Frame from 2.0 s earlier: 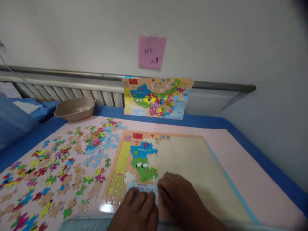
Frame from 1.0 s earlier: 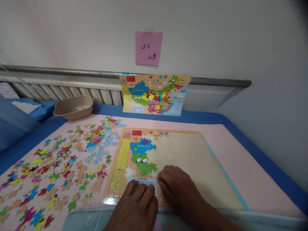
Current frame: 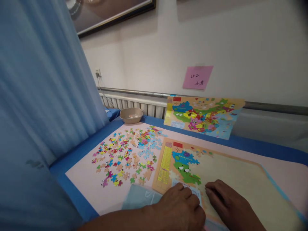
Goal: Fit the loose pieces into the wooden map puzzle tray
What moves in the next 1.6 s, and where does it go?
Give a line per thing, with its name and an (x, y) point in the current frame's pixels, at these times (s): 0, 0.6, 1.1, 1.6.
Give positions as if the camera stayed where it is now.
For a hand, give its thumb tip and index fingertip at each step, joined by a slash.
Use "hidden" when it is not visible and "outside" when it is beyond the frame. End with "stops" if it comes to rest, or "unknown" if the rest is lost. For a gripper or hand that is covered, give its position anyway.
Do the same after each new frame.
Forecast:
left hand: outside/(195, 213) (190, 229)/(179, 225) (136, 177)/(137, 185) (137, 183)/(138, 187)

